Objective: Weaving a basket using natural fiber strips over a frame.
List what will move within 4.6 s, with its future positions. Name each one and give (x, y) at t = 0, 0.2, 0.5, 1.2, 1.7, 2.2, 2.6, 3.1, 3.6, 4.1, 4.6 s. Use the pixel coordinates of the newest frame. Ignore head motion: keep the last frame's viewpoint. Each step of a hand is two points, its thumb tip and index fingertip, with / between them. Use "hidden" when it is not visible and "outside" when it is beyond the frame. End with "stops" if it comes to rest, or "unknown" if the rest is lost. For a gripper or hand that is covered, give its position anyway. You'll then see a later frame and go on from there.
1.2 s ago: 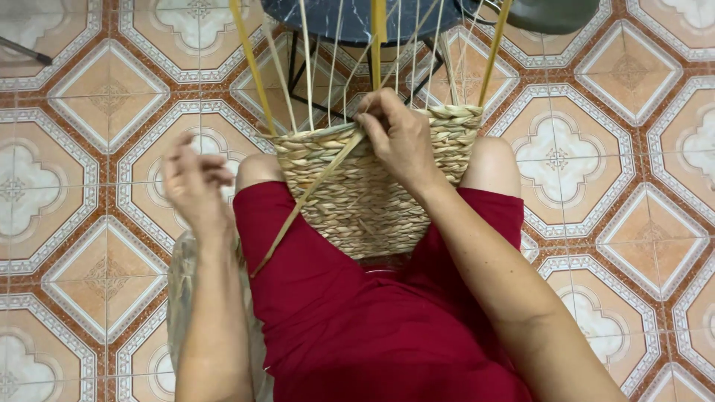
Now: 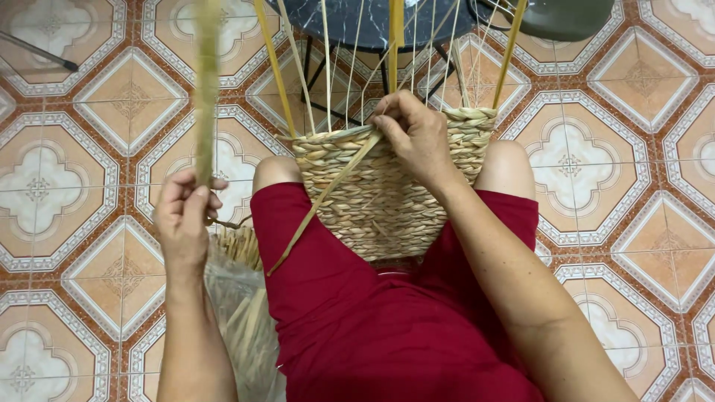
wide dried fiber strip: (206, 112) (283, 133) (282, 156) (265, 195) (283, 171) (283, 171) (284, 174) (287, 172) (284, 173) (281, 186) (331, 145)
narrow dried fiber strip: (321, 199) (320, 200) (321, 200) (350, 165) (354, 162) (357, 159) (360, 156) (363, 152) (362, 155) (310, 243) (217, 171)
left hand: (200, 184)/(203, 173) (255, 186)/(258, 176) (286, 192)/(275, 169) (333, 142)/(339, 127) (375, 149)/(374, 127) (371, 146)/(367, 123) (361, 120)/(360, 112) (372, 125)/(366, 116) (373, 131)/(371, 119) (370, 146)/(366, 117) (336, 132)/(334, 121)
right hand: (380, 115)/(380, 111) (379, 116)/(378, 106) (379, 117)/(372, 110) (379, 112)/(382, 106) (392, 118)/(392, 111) (392, 117)/(392, 110) (390, 121)/(391, 113) (387, 116)/(389, 108) (396, 141)/(401, 134) (381, 107)/(386, 101) (357, 130)/(357, 112)

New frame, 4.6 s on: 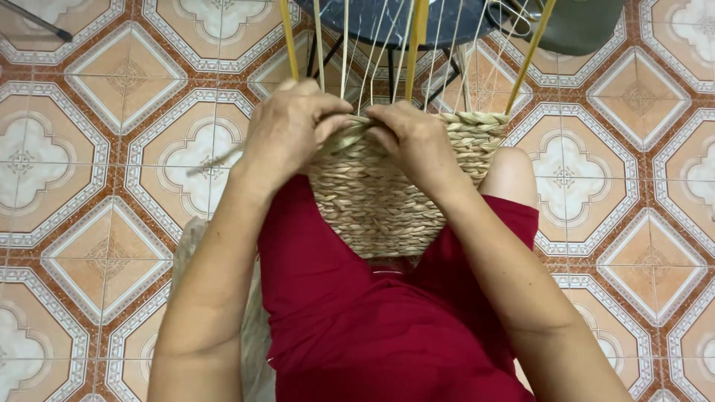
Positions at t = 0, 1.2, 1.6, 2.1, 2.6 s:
wide dried fiber strip: (344, 140) (266, 211) (350, 130) (288, 60) (148, 84)
narrow dried fiber strip: (227, 157) (269, 133) (250, 146) (236, 168) (224, 189)
left hand: (351, 127)/(349, 115) (368, 155)/(367, 113) (351, 144)/(343, 114) (354, 106)/(360, 116) (306, 93)/(297, 30)
right hand: (371, 127)/(373, 108) (379, 105)/(379, 98) (373, 114)/(373, 103) (369, 108)/(372, 101) (359, 110)/(352, 104)

